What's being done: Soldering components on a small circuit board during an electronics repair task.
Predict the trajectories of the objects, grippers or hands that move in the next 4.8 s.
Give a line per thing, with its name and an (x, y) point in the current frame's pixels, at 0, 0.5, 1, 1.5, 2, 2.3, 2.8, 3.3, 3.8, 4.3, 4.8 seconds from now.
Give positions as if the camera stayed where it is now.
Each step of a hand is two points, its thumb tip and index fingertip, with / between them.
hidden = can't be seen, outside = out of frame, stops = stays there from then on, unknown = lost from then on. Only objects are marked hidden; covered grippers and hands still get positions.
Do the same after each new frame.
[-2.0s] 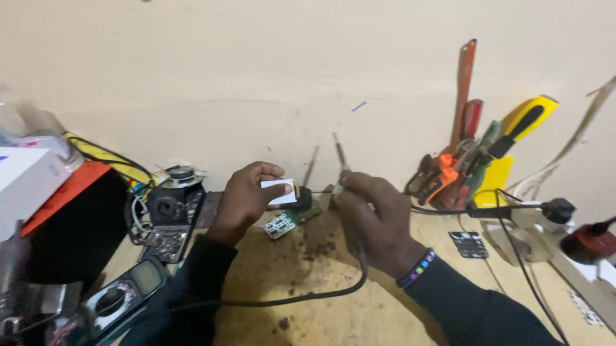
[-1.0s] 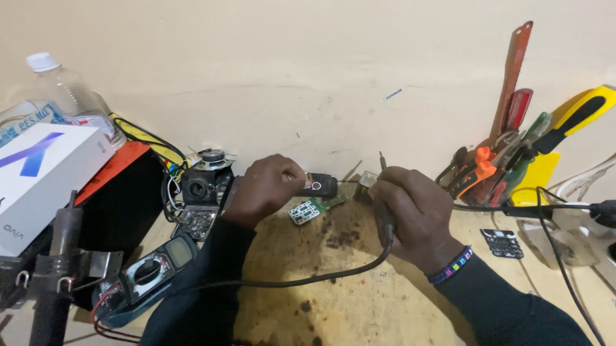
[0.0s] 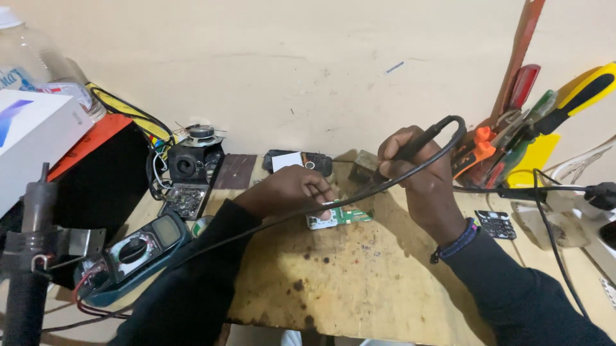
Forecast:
black corded soldering iron: (409, 150) (398, 158) (398, 161) (395, 163) (394, 164) (397, 162) (397, 164) (397, 163) (320, 124) (251, 142) (260, 135)
left hand: (333, 215)/(333, 202) (327, 212)/(330, 198) (330, 215)/(331, 201) (329, 214)/(334, 202) (330, 213)/(334, 201) (330, 214)/(334, 202) (331, 214)/(335, 202) (329, 214)/(334, 202) (240, 137)/(242, 143) (234, 153)/(226, 159) (239, 155)/(230, 159)
right hand: (380, 165)/(384, 153) (373, 172)/(376, 163) (373, 175)/(376, 166) (369, 180)/(371, 170) (368, 180)/(372, 172) (369, 177)/(373, 172) (369, 180)/(373, 174) (368, 178)/(373, 171) (288, 128)/(300, 125) (233, 141)/(242, 145) (242, 127)/(257, 142)

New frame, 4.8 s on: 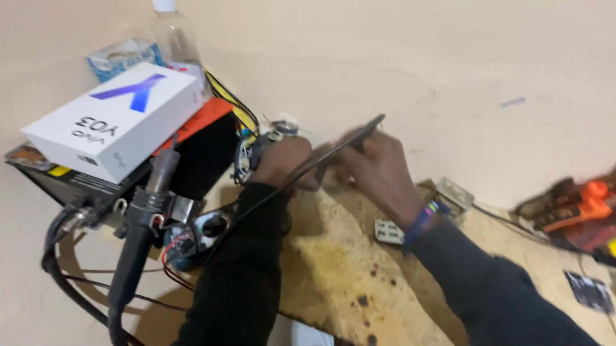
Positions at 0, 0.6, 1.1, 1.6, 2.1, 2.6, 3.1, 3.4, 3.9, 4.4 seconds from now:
black corded soldering iron: (348, 146) (423, 162) (452, 167) (487, 181) (490, 200) (467, 223) (466, 217) (463, 217) stops
green circuit board with white keypad: (394, 233) (394, 233) (394, 233) (400, 237) (386, 217) (371, 209) (375, 201) stops
left hand: (307, 159)/(297, 161) (318, 156)/(314, 164) (387, 196)/(389, 200) (406, 254)/(397, 223) (390, 231)/(386, 212) (380, 215)/(376, 201) (378, 206)/(367, 199) stops
right hand: (335, 136)/(341, 152) (410, 147)/(412, 159) (440, 152)/(445, 168) (473, 183)/(467, 177) (466, 193)/(471, 185) (439, 217)/(455, 213) (436, 211)/(454, 208) (436, 210)/(451, 208) (432, 212)/(446, 207) (431, 213)/(444, 208)

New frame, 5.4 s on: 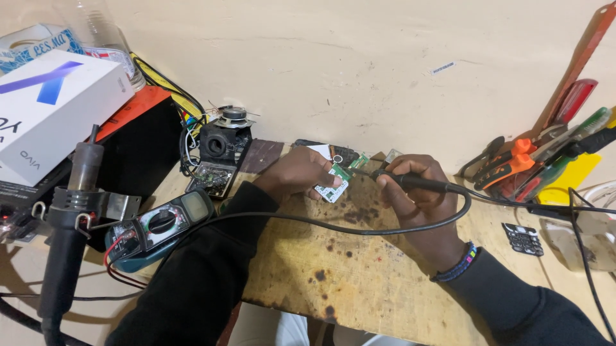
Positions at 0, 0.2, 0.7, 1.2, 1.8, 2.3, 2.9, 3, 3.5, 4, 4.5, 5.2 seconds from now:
left hand: (337, 182)/(329, 178) (340, 181)/(330, 177) (339, 183)/(328, 176) (340, 183)/(329, 175) (340, 184)/(313, 176) (341, 182)/(329, 183) (340, 183)/(333, 184) (341, 183)/(334, 184) (341, 184)/(334, 185) (341, 184)/(334, 184) (340, 184)/(335, 186) (342, 183)/(333, 175)

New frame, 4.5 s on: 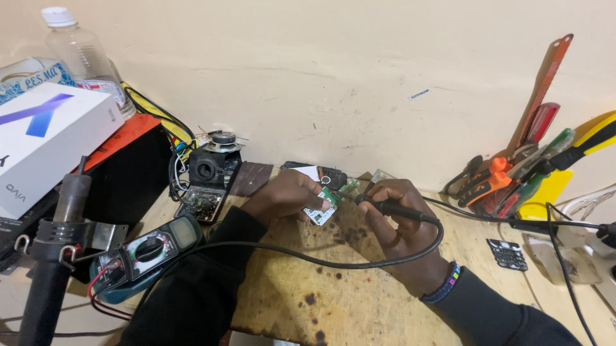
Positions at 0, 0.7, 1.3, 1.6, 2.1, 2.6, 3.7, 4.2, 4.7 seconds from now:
black corded soldering iron: (387, 207) (390, 206) (389, 208) (387, 209) (388, 209) (389, 209) (391, 209) (330, 160) (283, 152)
green circuit board with white keypad: (327, 201) (327, 201) (328, 201) (327, 202) (328, 201) (328, 201) (329, 203) (333, 227) (333, 227)
left hand: (329, 206)/(324, 207) (331, 204)/(323, 196) (333, 205)/(323, 196) (333, 206)/(324, 197) (334, 206)/(325, 198) (335, 206)/(325, 197) (334, 207)/(329, 200) (258, 150)/(255, 172) (247, 152)/(243, 162)
right hand: (363, 206)/(371, 198) (366, 203)/(376, 201) (367, 202)/(379, 200) (363, 204)/(374, 202) (359, 204)/(370, 203) (366, 203)/(376, 202) (365, 199)/(375, 202) (305, 163)/(318, 160) (267, 151)/(276, 158)

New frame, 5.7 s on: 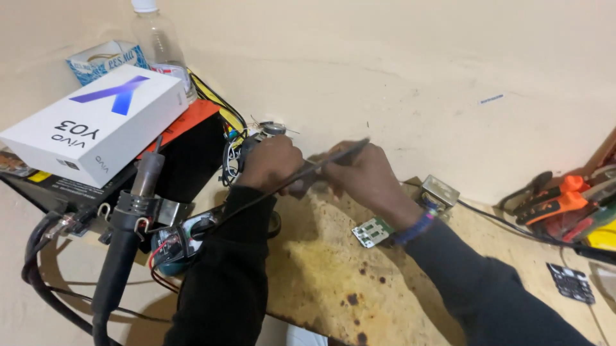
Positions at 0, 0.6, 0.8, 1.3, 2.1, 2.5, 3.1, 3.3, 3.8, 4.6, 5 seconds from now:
black corded soldering iron: (332, 160) (349, 166) (391, 160) (414, 158) (469, 178) (480, 191) (457, 209) (453, 213) (450, 216) (450, 216) (447, 221)
green circuit board with white keypad: (374, 232) (374, 232) (374, 232) (374, 232) (378, 230) (382, 180) (383, 181) stops
left hand: (298, 158)/(295, 183) (299, 157)/(296, 178) (295, 158)/(292, 173) (339, 159)/(341, 170) (378, 240)/(367, 226) (381, 187)/(373, 181) (383, 188)/(376, 182) (383, 188)/(376, 182) (383, 190)/(377, 184) (384, 190)/(380, 185) (386, 191)/(382, 185)
right hand: (312, 159)/(321, 172) (336, 168)/(333, 170) (382, 143)/(387, 164) (400, 145)/(408, 166) (448, 173)/(447, 165) (457, 187)/(470, 174) (433, 200)/(442, 195) (430, 203)/(440, 198) (428, 206)/(434, 199) (430, 206)/(435, 201) (427, 209)/(430, 204)

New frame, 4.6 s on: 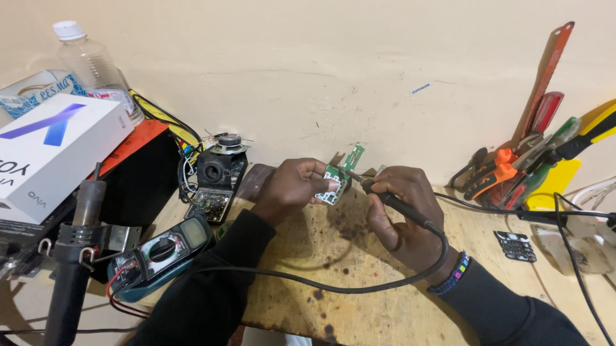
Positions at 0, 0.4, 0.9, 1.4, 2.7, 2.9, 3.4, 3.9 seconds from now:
black corded soldering iron: (390, 199) (388, 204) (387, 206) (387, 205) (382, 210) stops
right hand: (373, 192)/(375, 187) (370, 195)/(371, 190) (368, 198)/(370, 192) (372, 196)/(372, 191) (368, 202)/(368, 198) stops

